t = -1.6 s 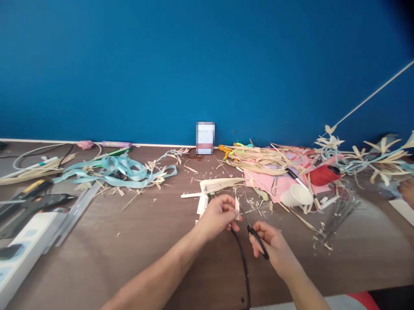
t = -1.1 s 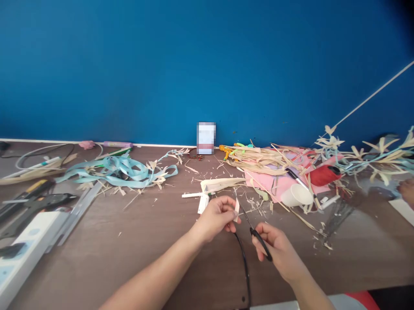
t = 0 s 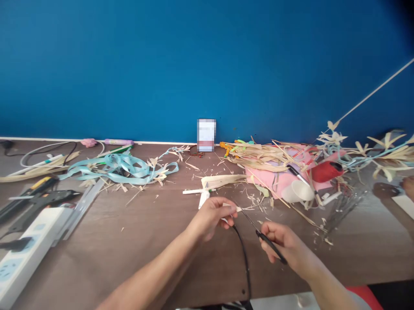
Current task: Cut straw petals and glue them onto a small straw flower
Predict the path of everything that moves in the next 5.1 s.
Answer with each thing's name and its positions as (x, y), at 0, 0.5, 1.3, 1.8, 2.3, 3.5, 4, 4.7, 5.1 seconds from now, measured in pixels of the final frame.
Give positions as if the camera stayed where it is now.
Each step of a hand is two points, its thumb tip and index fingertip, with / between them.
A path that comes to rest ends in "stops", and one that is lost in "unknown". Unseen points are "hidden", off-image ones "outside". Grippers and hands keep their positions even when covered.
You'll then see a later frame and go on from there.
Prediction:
black-handled scissors: (260, 234) (260, 235) (261, 233) (265, 232) (269, 228) (257, 234) (258, 234) stops
right hand: (257, 241)/(268, 242) (257, 242)/(267, 243) (257, 239)/(268, 242) (263, 239)/(270, 241) (271, 237)/(275, 235) (255, 244)/(259, 240) (256, 247)/(265, 244) (258, 240)/(264, 241) (260, 246)/(267, 242)

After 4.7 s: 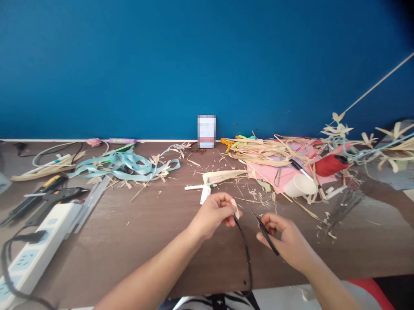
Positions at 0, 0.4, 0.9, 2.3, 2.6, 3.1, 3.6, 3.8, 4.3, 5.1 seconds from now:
black-handled scissors: (261, 226) (261, 228) (265, 229) (266, 232) (268, 233) (269, 232) (271, 237) (272, 232) (272, 239) (271, 229)
left hand: (240, 208)/(235, 208) (236, 205)/(233, 209) (232, 212)/(231, 213) (239, 212)/(236, 215) (241, 212)/(237, 215) (241, 213)/(238, 216) (243, 214)/(240, 218) (242, 213)/(240, 216) (241, 212)/(239, 215) (236, 207)/(230, 208)
right hand: (257, 233)/(264, 234) (260, 238)/(267, 235) (264, 242)/(272, 239) (265, 246)/(276, 245) (266, 244)/(277, 245) (267, 244)/(276, 244) (267, 246)/(279, 248) (268, 244)/(278, 246) (269, 251)/(278, 250) (268, 239)/(276, 239)

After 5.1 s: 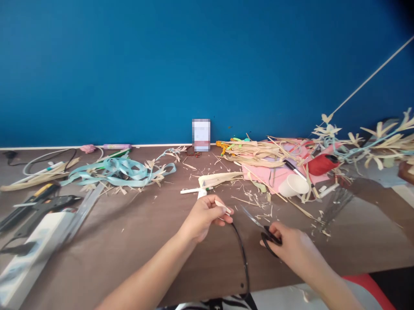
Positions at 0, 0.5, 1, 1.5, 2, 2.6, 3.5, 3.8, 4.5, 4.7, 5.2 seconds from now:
black-handled scissors: (265, 230) (253, 234) stops
short straw petal piece: (224, 208) (229, 209) (229, 199) (232, 201) (231, 201) (226, 211) (231, 206) (228, 211) (236, 215) (230, 206) (228, 219)
thin wooden stick: hidden hidden hidden (224, 198) (224, 202) (222, 211) (219, 205) (217, 211) (256, 195) (229, 197) (222, 217)
left hand: (230, 209)/(225, 211) (235, 212)/(230, 212) (231, 205)/(226, 206) (232, 205)/(228, 209) (229, 211)/(229, 214) (228, 215)/(229, 220) (228, 212)/(229, 214) (230, 219)/(230, 222) (230, 219)/(228, 225) (226, 213)/(224, 219) (231, 225)/(233, 228)
right hand: (264, 240)/(271, 240) (274, 203)/(269, 201) unknown

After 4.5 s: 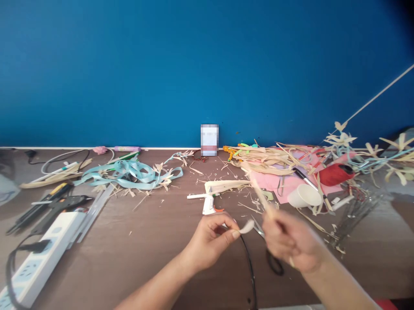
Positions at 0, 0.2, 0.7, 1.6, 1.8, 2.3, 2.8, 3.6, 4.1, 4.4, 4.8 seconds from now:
short straw petal piece: (246, 227) (239, 217) (238, 231) (241, 213) (237, 222) (239, 212) (241, 227) (239, 221) hidden hidden hidden
thin wooden stick: (267, 208) (239, 207) (232, 228) (247, 201) (242, 214) (243, 204) (239, 219) (252, 207) (253, 168) (254, 167) (267, 169)
left hand: (240, 231)/(237, 237) (236, 224)/(234, 230) (241, 238)/(242, 240) (244, 231)/(245, 221) (243, 228)/(243, 222) (236, 213)/(233, 217) (246, 228)/(244, 233) (237, 221)/(234, 223) (220, 207)/(219, 213) stops
right hand: (266, 207)/(275, 233) (255, 214)/(256, 231) (239, 229)/(251, 258) (241, 220)/(246, 226) (244, 230)/(248, 235) (247, 216)/(244, 227) (245, 221)/(253, 254) (243, 216)/(247, 221) (247, 175)/(248, 177) (253, 172)/(253, 170) (263, 177)/(262, 174)

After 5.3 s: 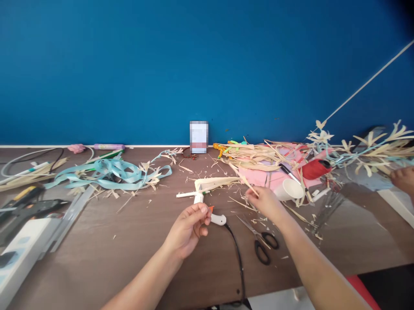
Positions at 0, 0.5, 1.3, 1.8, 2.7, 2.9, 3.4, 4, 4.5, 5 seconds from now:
thin wooden stick: (249, 185) (258, 193) (262, 199) (275, 190) (249, 221) (247, 223) (248, 233) hidden (268, 205) (269, 209)
long tapered straw strip: (243, 204) (246, 203) (241, 214) (242, 212) (247, 215) (243, 213) (246, 241) (252, 225) (232, 207) (232, 206)
left hand: (208, 208)/(207, 214) (230, 217)/(228, 217) (245, 221)/(240, 224) (243, 228)/(239, 230) (242, 225)/(240, 230) (241, 228)/(239, 234) (244, 242)/(242, 249) (236, 240)/(229, 246) (231, 225)/(229, 219) (232, 222)/(233, 205)
right hand: (248, 194)/(247, 195) (247, 205)/(248, 208) (237, 210)/(241, 212) (252, 200)/(253, 202) (246, 226)/(245, 237) (242, 222)/(249, 239) (243, 235)/(248, 253) (274, 208)/(273, 222) (270, 217)/(270, 213) (268, 249)/(268, 247)

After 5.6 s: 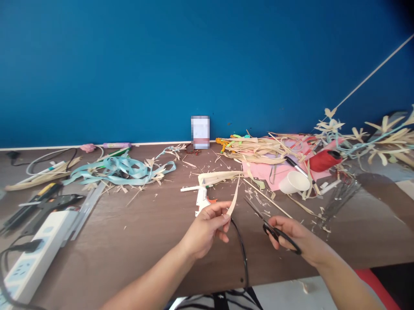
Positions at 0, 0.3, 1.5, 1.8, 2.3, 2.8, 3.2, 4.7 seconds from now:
black-handled scissors: (269, 228) (271, 232) (265, 234) (266, 235) (264, 229) (262, 226) (268, 214) hidden
long tapered straw strip: (234, 199) (238, 203) (234, 202) (230, 211) (227, 209) (227, 208) (223, 199) (236, 192)
left hand: (232, 217)/(235, 205) (234, 220)/(238, 212) (235, 217)/(239, 203) (234, 217)/(237, 206) (235, 208)/(233, 213) (234, 205)/(232, 211) (222, 190)/(224, 193) (234, 185)/(236, 189)
right hand: (272, 238)/(272, 231) (273, 243)/(273, 236) (267, 244)/(270, 238) (269, 245)/(271, 239) (274, 230)/(267, 237) (271, 225)/(266, 236) (270, 218)/(264, 220) unknown

